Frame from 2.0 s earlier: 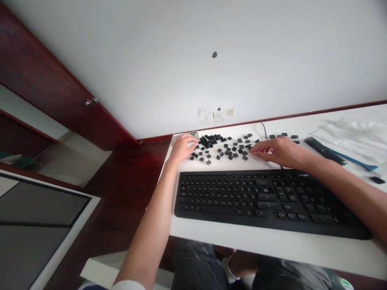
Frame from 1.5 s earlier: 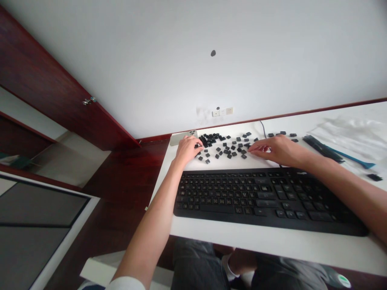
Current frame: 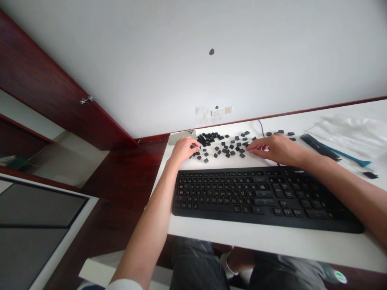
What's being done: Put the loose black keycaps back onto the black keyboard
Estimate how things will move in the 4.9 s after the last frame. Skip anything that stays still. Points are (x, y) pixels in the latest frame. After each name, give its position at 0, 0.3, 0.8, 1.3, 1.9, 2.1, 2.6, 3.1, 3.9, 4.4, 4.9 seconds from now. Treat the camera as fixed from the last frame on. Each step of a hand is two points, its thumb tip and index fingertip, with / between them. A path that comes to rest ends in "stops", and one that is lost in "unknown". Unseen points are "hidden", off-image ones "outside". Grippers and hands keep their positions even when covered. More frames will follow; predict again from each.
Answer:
black keycap: hidden hidden hidden (192, 150) (192, 146) (192, 151) (196, 160) (186, 192) (185, 194) hidden hidden
left hand: (198, 148)/(199, 149) (192, 143)/(196, 144) (198, 153)/(200, 152) (198, 153)/(199, 154) (193, 149)/(192, 148) (192, 148)/(193, 148) (182, 136)/(184, 143) (182, 132)/(182, 140) (180, 132)/(179, 141) (182, 134)/(181, 142) (188, 139)/(187, 144)
right hand: (249, 150)/(247, 153) (249, 150)/(247, 153) (250, 149)/(247, 153) (251, 149)/(249, 151) (213, 156)/(214, 155) (195, 154)/(192, 152) (198, 164)/(194, 162) (188, 194)/(188, 196) (189, 194)/(189, 199) (190, 197)/(193, 203) (191, 201)/(194, 205)

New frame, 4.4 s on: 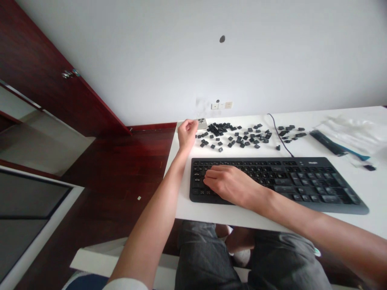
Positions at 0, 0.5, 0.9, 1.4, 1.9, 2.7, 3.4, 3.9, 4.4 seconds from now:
black keycap: hidden hidden hidden (212, 136) (219, 131) (229, 133) (227, 143) (209, 174) (209, 176)
left hand: (199, 120)/(196, 128) (204, 126)/(202, 131) (202, 128)/(201, 132) (210, 134)/(213, 133) (220, 128)/(218, 129) (227, 130)/(223, 134) (206, 122)/(204, 126) (200, 122)/(199, 125) (200, 121)/(199, 124)
right hand: (208, 184)/(212, 189) (210, 187)/(213, 191) (212, 185)/(213, 190) (217, 161)/(212, 162) (229, 142)/(224, 138) (234, 135)/(228, 132) (232, 145)/(227, 145) (213, 174)/(209, 175) (213, 175)/(210, 178)

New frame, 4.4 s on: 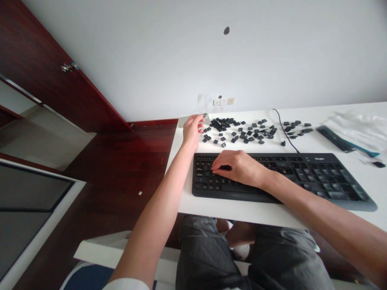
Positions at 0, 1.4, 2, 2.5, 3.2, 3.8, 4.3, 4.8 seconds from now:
black keycap: hidden hidden (200, 131) (200, 131) (201, 131) (214, 130) (231, 140) (230, 141)
left hand: (203, 115)/(202, 118) (202, 113)/(200, 118) (191, 114)/(189, 118) (214, 114)/(213, 116) (198, 133)/(199, 129) (217, 135)/(215, 130) (234, 140)/(227, 138) (230, 135)/(225, 136)
right hand: (216, 170)/(213, 172) (215, 170)/(214, 174) (215, 169)/(217, 175) (216, 171)/(216, 174) (219, 161)/(217, 164) (225, 148)/(222, 144) (231, 141)/(230, 139) (234, 145)/(229, 143)

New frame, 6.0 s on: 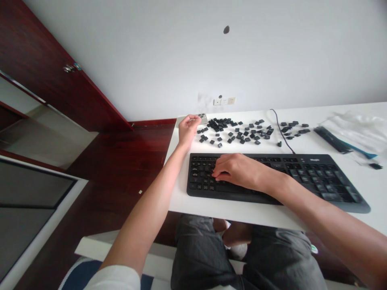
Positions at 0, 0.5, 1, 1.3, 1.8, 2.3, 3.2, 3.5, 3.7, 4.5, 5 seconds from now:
black keycap: hidden hidden hidden hidden hidden (210, 123) (227, 133) (230, 134) (221, 125) hidden hidden
left hand: (203, 117)/(198, 122) (206, 120)/(202, 124) (208, 126)/(206, 128) (210, 128)/(208, 130) (209, 122)/(208, 122) (209, 126)/(208, 124) (228, 131)/(226, 136) (230, 132)/(227, 137) (220, 125)/(220, 127) (212, 128)/(215, 125) (223, 126)/(224, 126)
right hand: (217, 176)/(216, 181) (221, 180)/(220, 184) (230, 138)/(227, 141) (236, 138)/(233, 141) (233, 145)/(233, 152) (231, 148)/(230, 154) (236, 135)/(232, 127) (237, 136)/(229, 135) (240, 135)/(233, 133) (241, 140)/(238, 141) (242, 137)/(237, 140)

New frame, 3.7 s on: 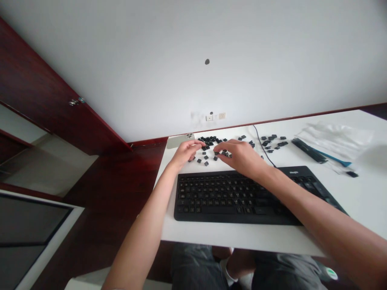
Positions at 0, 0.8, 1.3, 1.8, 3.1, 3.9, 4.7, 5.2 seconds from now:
left hand: (202, 146)/(204, 147) (199, 147)/(202, 144) (208, 145)/(210, 145) (204, 147)/(206, 149) (209, 154)/(211, 154) (209, 155)/(213, 154) (210, 151)/(215, 154) (209, 149)/(210, 149)
right hand: (220, 154)/(214, 153) (224, 158)/(222, 158) stops

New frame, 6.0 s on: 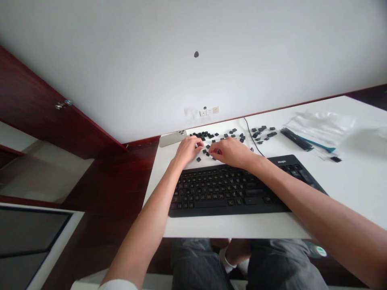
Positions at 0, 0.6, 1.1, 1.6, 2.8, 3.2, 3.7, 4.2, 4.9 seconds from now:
black keycap: hidden hidden hidden hidden hidden (191, 147) (195, 146) (205, 150) (199, 190)
left hand: (201, 147)/(203, 148) (188, 140)/(192, 140) (190, 145)/(192, 144) (192, 147)/(192, 146) (195, 142)/(196, 144) (194, 147)/(191, 147) (194, 148)/(198, 139) (206, 152)/(206, 138) (187, 137)/(188, 138)
right hand: (213, 152)/(211, 155) (214, 152)/(212, 155) (214, 153)/(211, 156) (213, 153)/(211, 156) (212, 155)/(210, 157) (212, 155)/(210, 157) (210, 151)/(205, 150) (206, 152)/(202, 153) (199, 190)/(199, 191)

